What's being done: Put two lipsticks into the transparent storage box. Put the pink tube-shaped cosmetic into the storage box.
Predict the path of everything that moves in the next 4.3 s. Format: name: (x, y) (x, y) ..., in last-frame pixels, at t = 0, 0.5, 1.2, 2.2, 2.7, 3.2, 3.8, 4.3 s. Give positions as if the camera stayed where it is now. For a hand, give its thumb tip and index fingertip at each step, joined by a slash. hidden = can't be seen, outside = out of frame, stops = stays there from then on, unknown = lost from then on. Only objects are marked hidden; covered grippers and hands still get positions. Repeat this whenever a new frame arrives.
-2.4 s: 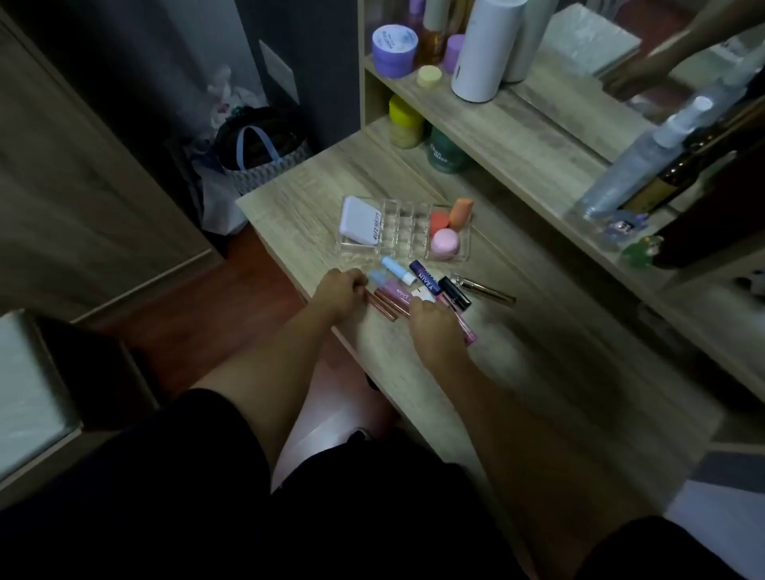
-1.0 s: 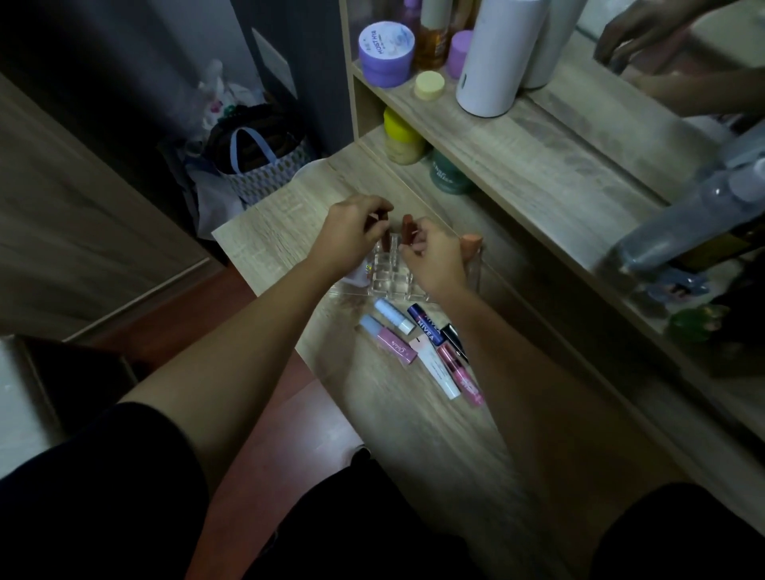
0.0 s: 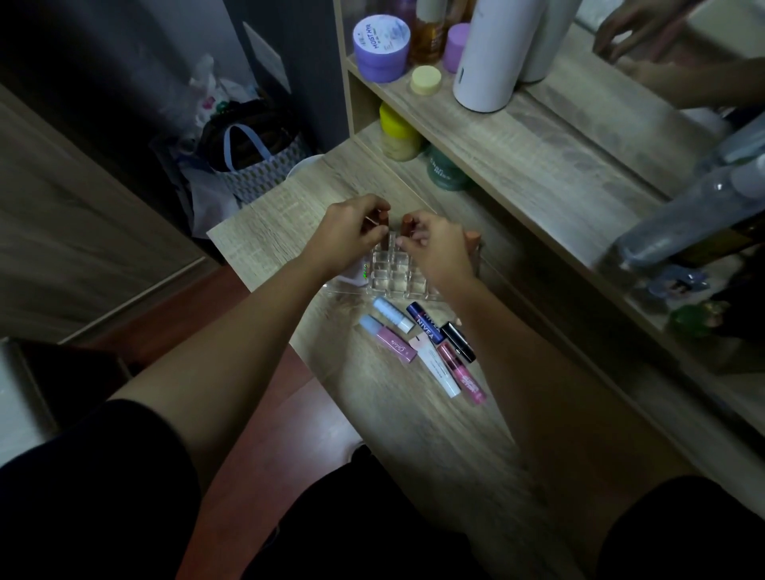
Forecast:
pink tube with blue cap: (388, 338) (388, 338) (391, 342) (388, 340) (387, 290) (371, 249) (379, 254) (381, 252)
gold tube with silver cap: (486, 340) (486, 340) (486, 340) (486, 330) (464, 276) (438, 227) (426, 239) (425, 242)
left hand: (382, 229)/(384, 208) (375, 242)/(372, 203) (386, 349)/(394, 329) (394, 335)/(363, 317) (374, 269)/(372, 256) (367, 232)/(356, 231) (388, 253)/(377, 241) (392, 251)/(376, 245)
right hand: (401, 242)/(403, 224) (406, 254)/(414, 226) (449, 360)/(451, 355) (495, 335)/(485, 320) (462, 271)/(466, 243) (444, 228)/(450, 210) (428, 240)/(431, 220) (427, 248)/(432, 227)

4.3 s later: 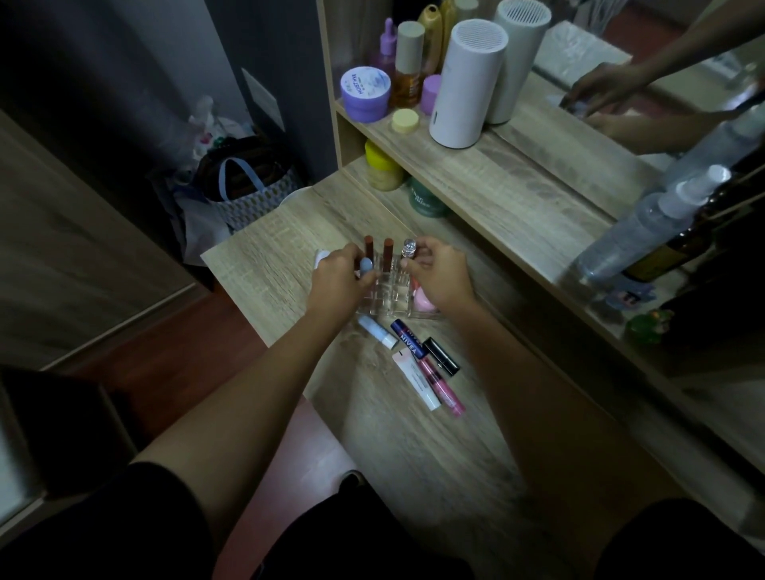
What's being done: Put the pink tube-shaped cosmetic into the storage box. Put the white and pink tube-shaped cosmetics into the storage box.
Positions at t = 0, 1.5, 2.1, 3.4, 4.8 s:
white squeeze tube: (416, 379) (390, 394) (378, 328) (381, 280) (383, 275)
bright pink lip gloss: (441, 387) (435, 396) (435, 354) (410, 279) (404, 278)
left hand: (376, 270)/(361, 265) (409, 404)/(401, 378) (379, 320)/(390, 314) (385, 271)/(378, 262) (364, 323)/(370, 311)
right hand: (409, 267)/(413, 248) (437, 408)/(437, 394) (432, 340)/(433, 326) (413, 287)/(412, 268) (417, 322)/(417, 312)

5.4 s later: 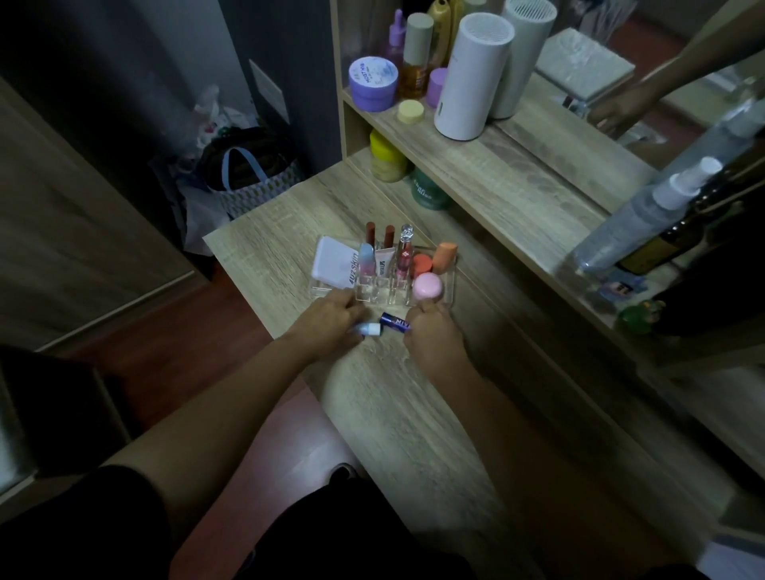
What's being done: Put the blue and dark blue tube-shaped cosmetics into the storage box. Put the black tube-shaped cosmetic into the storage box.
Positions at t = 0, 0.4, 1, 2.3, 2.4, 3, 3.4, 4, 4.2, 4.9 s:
light blue lip balm: (365, 329) (364, 329) (357, 284) (365, 282) stops
dark blue Nivea lip balm: (398, 323) (395, 320) (396, 287) (381, 282) stops
black lipstick tube: (436, 340) (436, 340) (436, 340) (436, 340) (437, 335) (428, 331) (417, 291) (404, 282) stops
left hand: (356, 333)/(357, 312) (362, 335)/(358, 319) (354, 289)/(353, 273) (385, 346)/(384, 336) (383, 350)/(381, 334) (383, 361)/(370, 336) (379, 361)/(372, 332) stops
right hand: (410, 326)/(411, 310) (405, 328)/(402, 304) (400, 296)/(399, 279) (416, 327)/(427, 309) (423, 334)/(440, 314) (419, 345)/(432, 325) (413, 300)/(415, 281) (401, 295)/(403, 278) stops

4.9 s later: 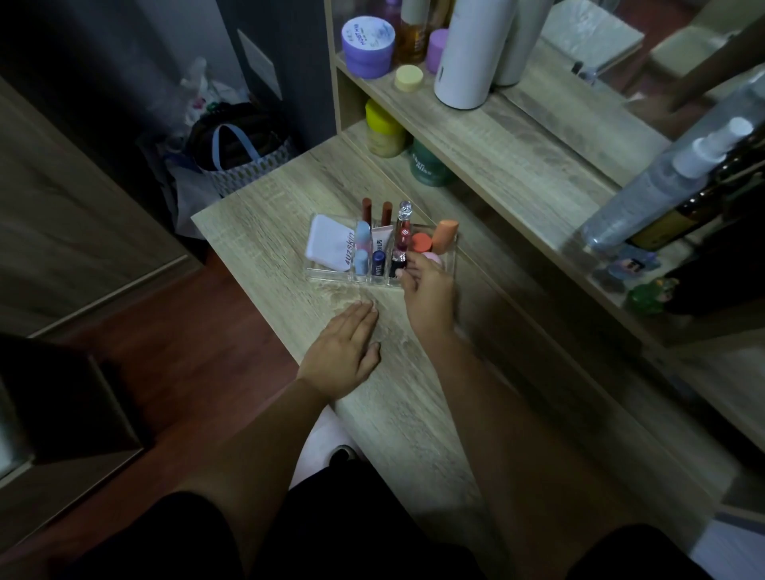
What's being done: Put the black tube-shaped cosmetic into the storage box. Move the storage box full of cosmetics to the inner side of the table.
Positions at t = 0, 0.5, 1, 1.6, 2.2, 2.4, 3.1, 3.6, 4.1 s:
slim brown lipstick: (367, 210) (367, 210) (367, 210) (367, 210) (387, 228) (415, 244) (547, 335) (602, 373) (617, 374)
slim brown lipstick: (386, 214) (386, 214) (386, 214) (387, 214) (407, 235) (435, 253) (562, 350) (616, 391) (630, 392)
pink tube with blue cap: (362, 236) (362, 236) (362, 236) (363, 235) (379, 254) (405, 270) (522, 353) (573, 387) (587, 388)
gold tube with silver cap: (404, 216) (404, 216) (404, 216) (404, 217) (425, 240) (454, 260) (579, 362) (632, 408) (645, 411)
white squeeze tube: (381, 238) (381, 238) (381, 238) (382, 238) (398, 258) (423, 276) (538, 367) (589, 405) (603, 405)
bright pink lip gloss: (403, 239) (403, 239) (403, 239) (403, 239) (420, 261) (445, 281) (557, 377) (605, 419) (617, 419)
light blue lip balm: (361, 262) (361, 262) (361, 262) (360, 262) (372, 280) (395, 294) (498, 368) (545, 401) (558, 401)
dark blue Nivea lip balm: (379, 262) (379, 262) (379, 262) (379, 263) (391, 283) (413, 299) (514, 381) (559, 415) (570, 415)
black lipstick tube: (398, 263) (398, 266) (398, 263) (399, 266) (410, 288) (433, 306) (526, 392) (570, 428) (581, 428)
transparent storage box: (381, 254) (381, 254) (381, 253) (380, 254) (395, 273) (418, 289) (522, 372) (567, 406) (577, 405)
left hand: (376, 342)/(371, 312) (376, 343)/(371, 312) (319, 294)/(310, 272) (330, 268)/(314, 231) (344, 279)/(334, 239) (363, 292)/(358, 250) (469, 351)/(475, 307) (506, 377)/(526, 337) (516, 375)/(538, 333)
right hand: (404, 275)/(405, 255) (403, 276)/(404, 258) (409, 289)/(443, 266) (410, 291)/(455, 243) (421, 317)/(468, 275) (441, 336)/(499, 297) (528, 426)/(591, 419) (571, 469)/(597, 465) (583, 465)/(632, 460)

